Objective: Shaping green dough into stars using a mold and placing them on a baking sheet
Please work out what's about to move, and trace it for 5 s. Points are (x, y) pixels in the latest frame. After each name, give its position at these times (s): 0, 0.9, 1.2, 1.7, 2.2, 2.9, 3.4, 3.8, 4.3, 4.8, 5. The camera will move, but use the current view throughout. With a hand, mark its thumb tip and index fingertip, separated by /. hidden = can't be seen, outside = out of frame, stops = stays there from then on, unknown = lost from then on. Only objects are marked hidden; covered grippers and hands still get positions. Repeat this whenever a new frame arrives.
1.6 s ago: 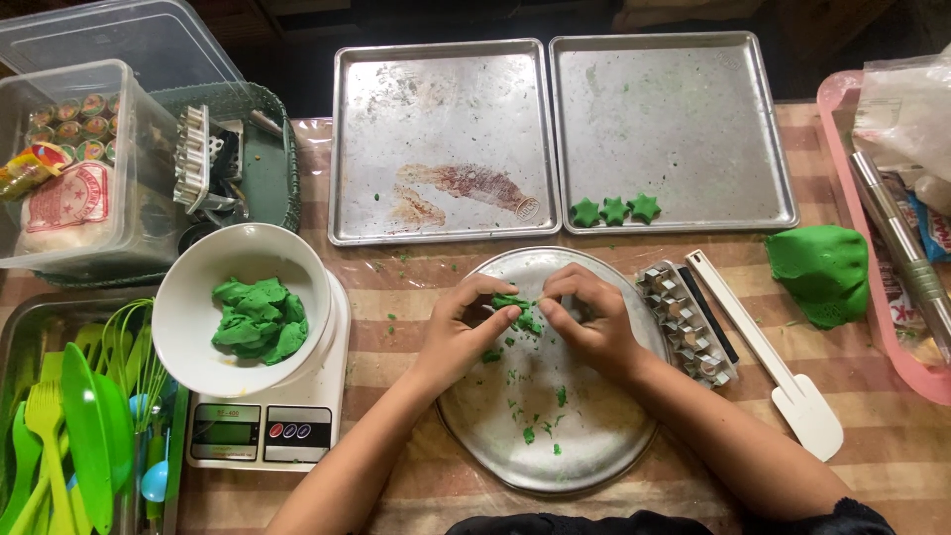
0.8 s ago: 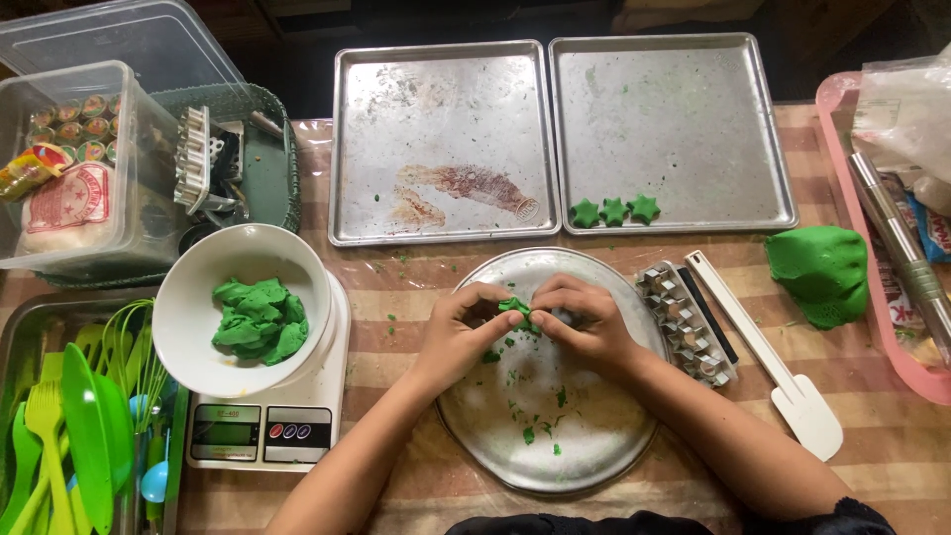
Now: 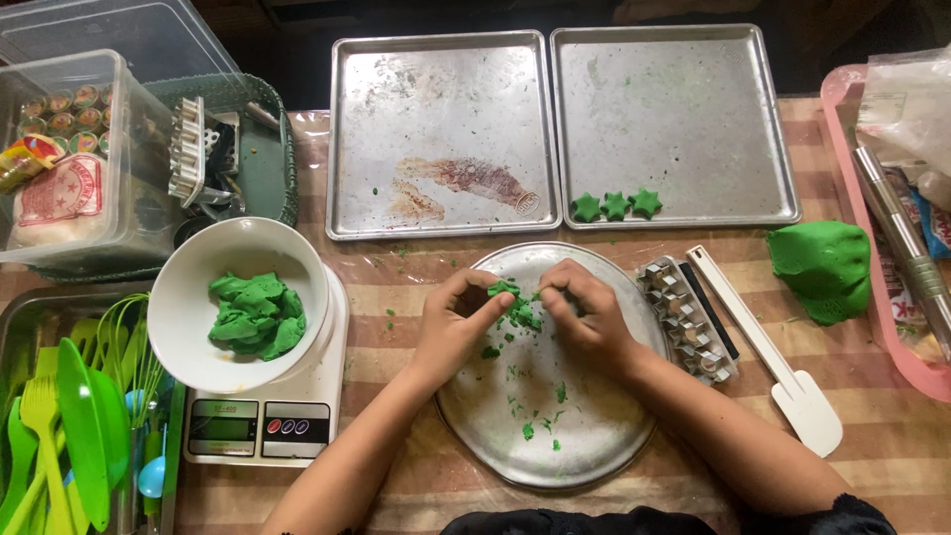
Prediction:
right hand: (545, 289)/(539, 295) (536, 295)/(538, 301) (536, 299)/(545, 296) (526, 310)/(532, 301) stops

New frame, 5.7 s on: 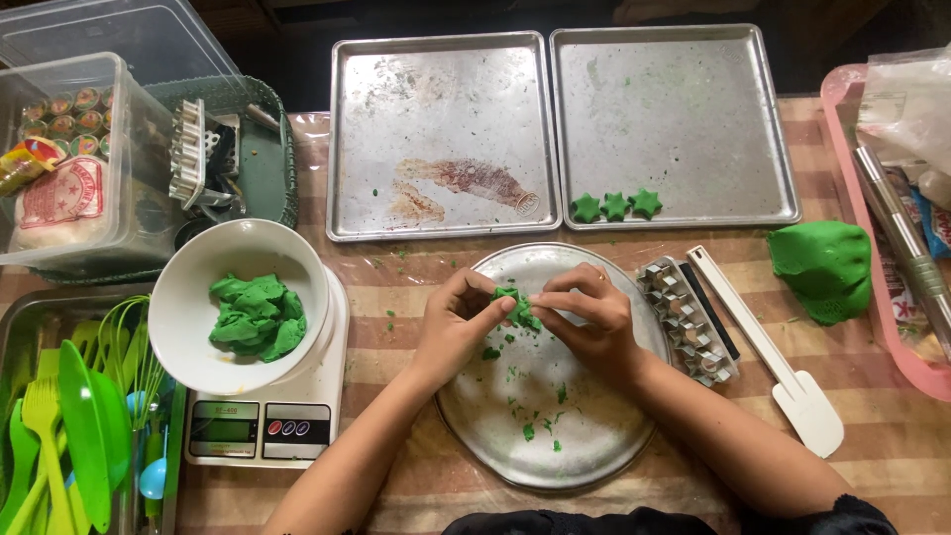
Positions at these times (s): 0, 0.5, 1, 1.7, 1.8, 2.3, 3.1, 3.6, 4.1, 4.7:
left hand: (511, 301)/(498, 293) (510, 300)/(498, 291) (505, 296)/(496, 287) (526, 315)/(514, 297) (525, 313)/(515, 299) (514, 305)/(505, 291) stops

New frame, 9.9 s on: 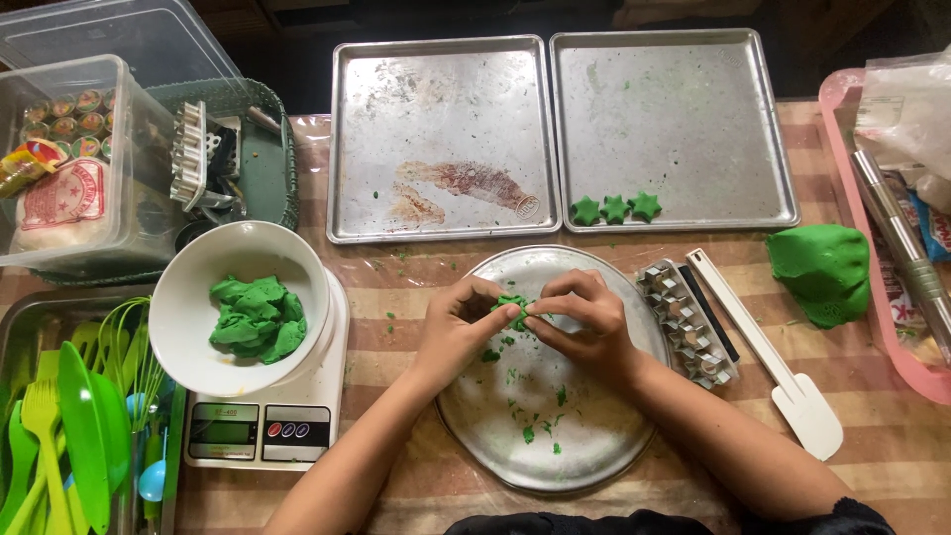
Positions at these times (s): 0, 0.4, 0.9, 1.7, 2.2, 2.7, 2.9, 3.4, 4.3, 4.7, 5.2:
left hand: (517, 310)/(506, 297) (515, 308)/(504, 295) (518, 306)/(505, 292) (519, 312)/(511, 292) (515, 310)/(509, 292) (513, 307)/(511, 290) (512, 300)/(514, 280) (522, 317)/(508, 285) (518, 313)/(506, 284) (521, 314)/(508, 285) (512, 305)/(501, 281)
right hand: (526, 315)/(530, 311) (528, 312)/(530, 314) (545, 292)/(543, 296) (532, 310)/(529, 307) (547, 298)/(539, 305) (530, 315)/(532, 297) (539, 302)/(535, 293) (529, 309)/(524, 305) (535, 302)/(533, 299) (530, 303)/(526, 309) (545, 289)/(543, 299)

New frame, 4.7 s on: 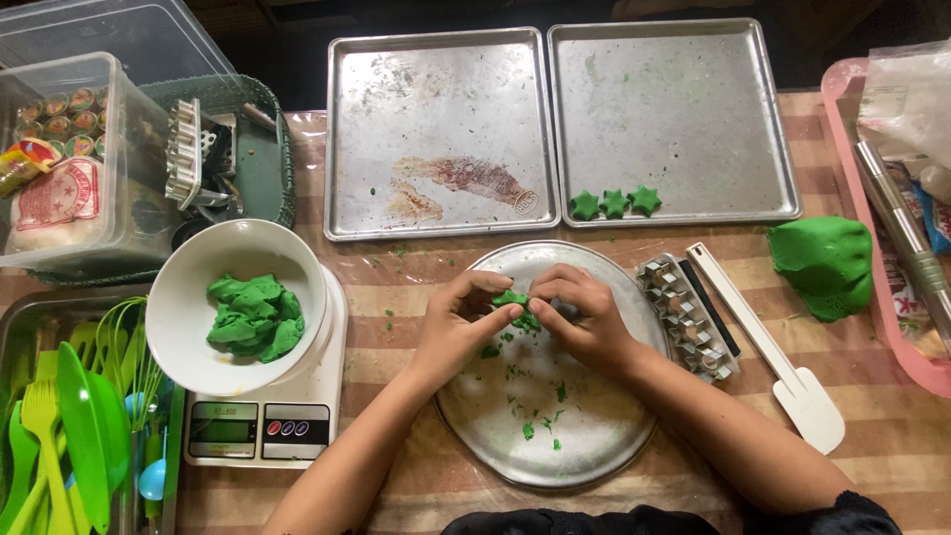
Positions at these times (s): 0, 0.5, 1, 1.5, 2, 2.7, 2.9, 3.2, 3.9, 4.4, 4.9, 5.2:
right hand: (529, 300)/(525, 305) (544, 285)/(541, 295) (526, 307)/(528, 298) (527, 307)/(531, 306) (530, 303)/(531, 301) (528, 304)/(532, 300) (530, 304)/(534, 302) (526, 310)/(535, 303) (527, 308)/(528, 298) (538, 297)/(536, 296) (527, 313)/(530, 312) (526, 312)/(525, 309)

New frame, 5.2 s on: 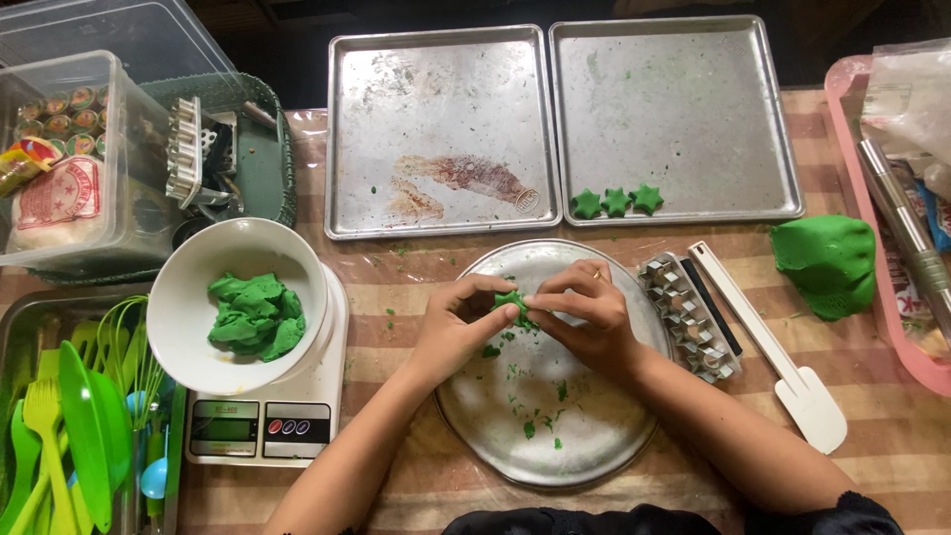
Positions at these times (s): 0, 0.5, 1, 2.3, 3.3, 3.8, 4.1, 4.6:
small green dough star: (510, 302) (511, 301) (513, 301) (513, 307) (525, 298) stops
right hand: (527, 310)/(526, 307) (528, 308)/(528, 303) (526, 315)/(529, 312) (529, 312)/(528, 294) (533, 303)/(534, 292) (530, 308)/(530, 297) (525, 312)/(529, 281) (532, 306)/(534, 295)

